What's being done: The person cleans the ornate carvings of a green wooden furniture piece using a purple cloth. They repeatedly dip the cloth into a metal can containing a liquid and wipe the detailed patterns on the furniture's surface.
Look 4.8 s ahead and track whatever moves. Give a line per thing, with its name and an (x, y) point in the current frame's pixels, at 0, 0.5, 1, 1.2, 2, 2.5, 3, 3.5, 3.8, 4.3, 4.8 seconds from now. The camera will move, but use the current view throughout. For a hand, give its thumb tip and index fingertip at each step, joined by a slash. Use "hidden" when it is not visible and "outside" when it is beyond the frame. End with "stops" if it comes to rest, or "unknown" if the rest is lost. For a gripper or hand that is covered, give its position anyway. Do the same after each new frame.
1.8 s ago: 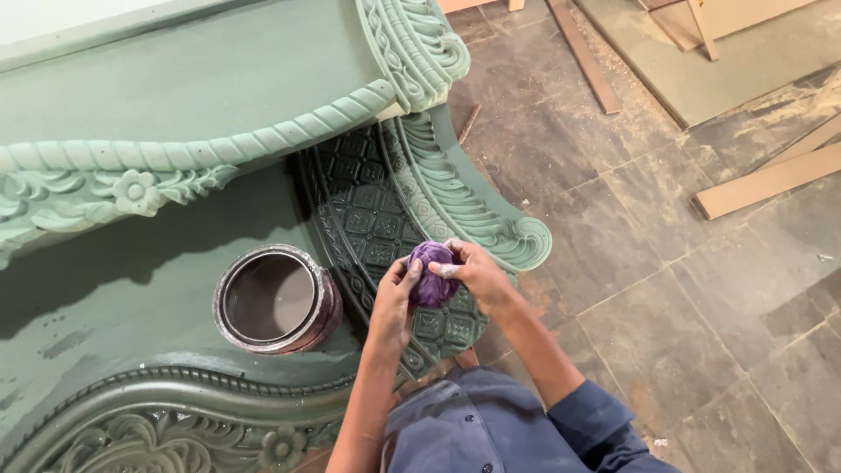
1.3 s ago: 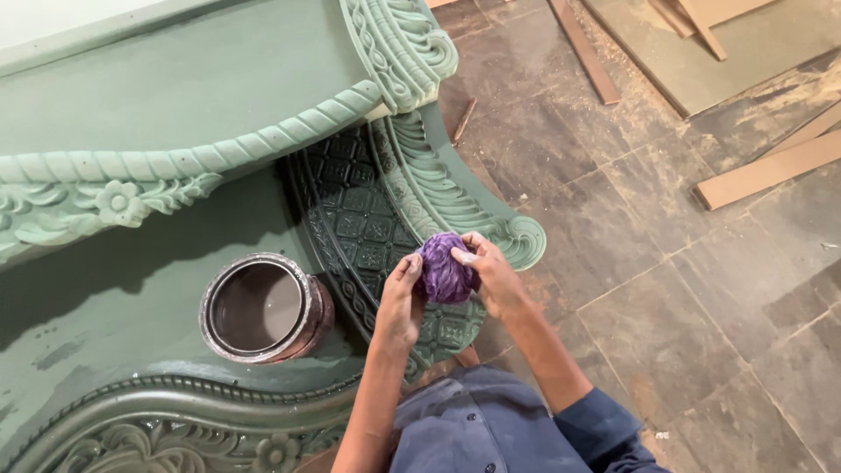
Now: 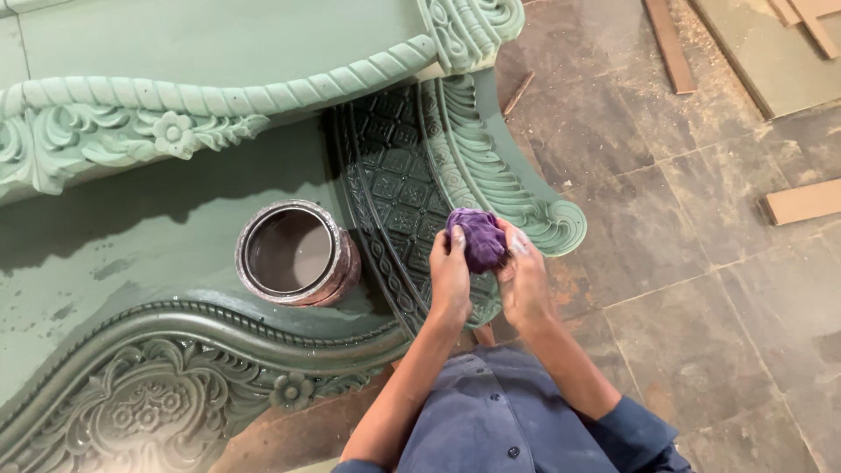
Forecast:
purple cloth wad: (477, 240) (465, 245) (491, 226) (465, 229) (487, 228) (497, 222) (478, 228) (369, 227) (330, 239) (320, 253) (318, 236)
left hand: (456, 225)/(468, 225) (446, 238)/(460, 235) (450, 240)/(454, 223) (445, 232)/(454, 217) (464, 216)/(475, 208) (468, 219)/(480, 209) (455, 224)/(461, 209) (341, 230)/(352, 212) (289, 253)/(287, 235) (236, 284)/(244, 265) (261, 277)/(263, 260)
right hand: (512, 231)/(492, 220) (493, 239)/(483, 226) (507, 217)/(501, 213) (485, 223)/(472, 223) (512, 203)/(488, 193) (523, 199)/(497, 199) (498, 213)/(486, 197) (386, 207)/(379, 189) (320, 258)/(334, 218) (320, 261)/(313, 242) (320, 248)/(309, 221)

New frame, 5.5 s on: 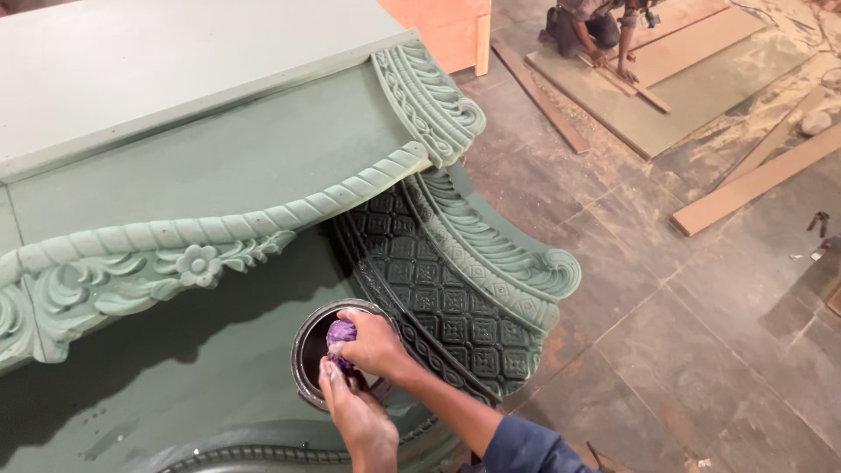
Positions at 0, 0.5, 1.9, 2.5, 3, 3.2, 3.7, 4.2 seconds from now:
purple cloth wad: (340, 342) (345, 337) (349, 334) (349, 335) (361, 316) (356, 314) (347, 338) (353, 346)
left hand: (330, 372)/(329, 354) (317, 358)/(338, 335) (335, 361)/(339, 340) (320, 376)/(320, 356) (318, 381)/(318, 359) (320, 378)/(321, 357) (343, 365)/(350, 339) (331, 370)/(346, 342)
right hand: (334, 350)/(340, 315) (340, 340)/(341, 322) (339, 340)/(344, 314) (345, 347)/(341, 327) (357, 319)/(351, 310) (353, 316)/(343, 310) (339, 341)/(334, 329) (361, 325)/(351, 311)

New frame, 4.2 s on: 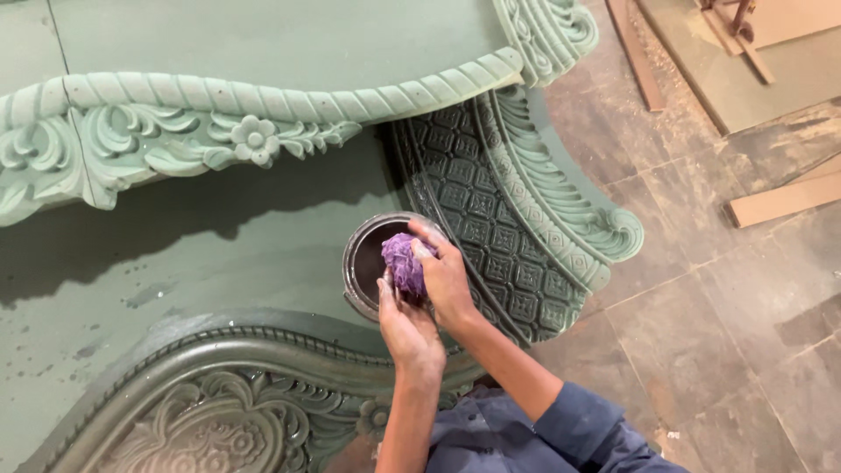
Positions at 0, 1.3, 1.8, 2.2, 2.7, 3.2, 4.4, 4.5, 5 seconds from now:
purple cloth wad: (405, 263) (407, 253) (393, 253) (400, 254) (408, 256) (415, 242) (422, 252) (424, 252) (414, 246)
left hand: (379, 282)/(397, 257) (377, 273)/(390, 248) (367, 283)/(364, 257) (354, 290)/(362, 268) (385, 274)/(401, 245) (392, 278)/(403, 253) (400, 281)/(408, 257) (397, 281)/(402, 257) (375, 286)/(378, 264)
right hand: (417, 243)/(408, 227) (394, 264)/(403, 224) (396, 262)/(382, 242) (398, 262)/(390, 247) (402, 249)/(399, 232) (404, 252)/(404, 231) (423, 233)/(417, 222) (425, 235)/(420, 225) (393, 233)/(406, 226)

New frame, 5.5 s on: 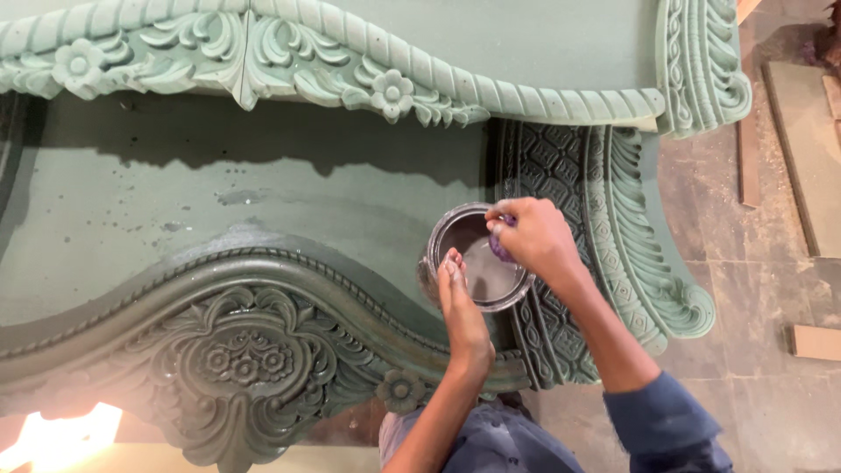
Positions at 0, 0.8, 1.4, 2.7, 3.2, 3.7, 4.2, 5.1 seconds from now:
purple cloth wad: (502, 240) (520, 230) (518, 251) (591, 168) (606, 252) (611, 251) (592, 180) (631, 342)
left hand: (450, 270)/(454, 251) (451, 268)/(459, 250) (453, 269)/(463, 253) (564, 317)/(552, 301) (578, 288)/(567, 275) (589, 256)/(579, 247) (591, 216)/(581, 213) (569, 258)/(560, 247)
right hand: (494, 226)/(493, 216) (517, 213)/(518, 209) (555, 221)/(521, 227) (588, 178)/(586, 173) (603, 260)/(596, 255) (607, 246)/(598, 244) (590, 180)/(587, 167) (625, 345)/(618, 339)

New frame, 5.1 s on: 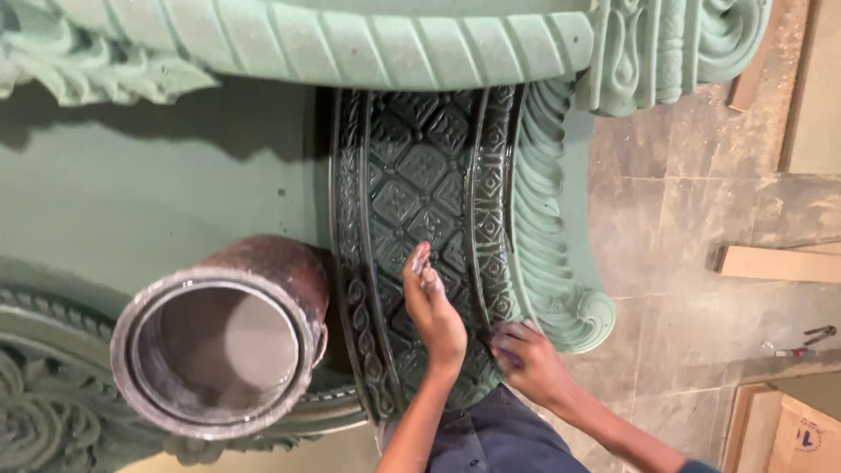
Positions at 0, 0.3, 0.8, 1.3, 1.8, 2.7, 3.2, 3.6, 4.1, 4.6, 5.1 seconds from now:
purple cloth wad: (507, 348) (486, 202) (518, 291) (512, 353) (493, 241) (540, 385) (535, 349) (498, 306) (512, 354) (517, 342) (509, 356)
left hand: (427, 270)/(424, 244) (420, 307)/(415, 282) (447, 337)/(443, 309) (451, 329)/(446, 303) (449, 342)/(443, 317) (470, 383)/(462, 356) (481, 393)/(470, 366) (486, 391)/(473, 364) (480, 394)/(469, 366) (485, 394)/(474, 367) (460, 405)/(450, 378)
right hand: (500, 351)/(494, 342) (477, 204)/(478, 195) (510, 281)/(515, 286) (503, 366)/(496, 357) (481, 258)/(478, 246) (534, 395)/(526, 387) (526, 342)/(530, 334) (494, 305)/(495, 294) (503, 353)/(499, 343) (511, 369)/(507, 352) (505, 375)/(498, 357)

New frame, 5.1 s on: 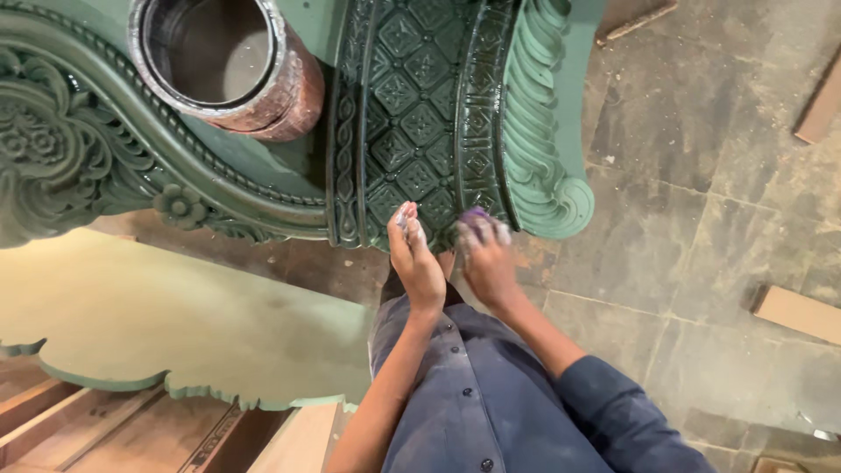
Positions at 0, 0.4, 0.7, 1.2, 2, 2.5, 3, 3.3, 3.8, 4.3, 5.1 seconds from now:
purple cloth wad: (476, 221) (479, 253) (479, 119) (486, 146) outside outside outside outside outside (487, 127) (527, 20)
left hand: (410, 220)/(410, 202) (385, 233)/(387, 214) (390, 227)/(389, 209) (431, 182)/(432, 167) (452, 98)/(449, 87) (432, 109)/(432, 101) (419, 103)/(420, 95) (428, 104)/(429, 95) (430, 106)/(432, 99) (420, 104)/(423, 97) (437, 81)/(439, 73)
right hand: (469, 242)/(465, 217) (472, 264)/(463, 243) (475, 132)/(478, 118) (485, 159)/(474, 143) outside outside outside outside outside (485, 137)/(480, 127) outside

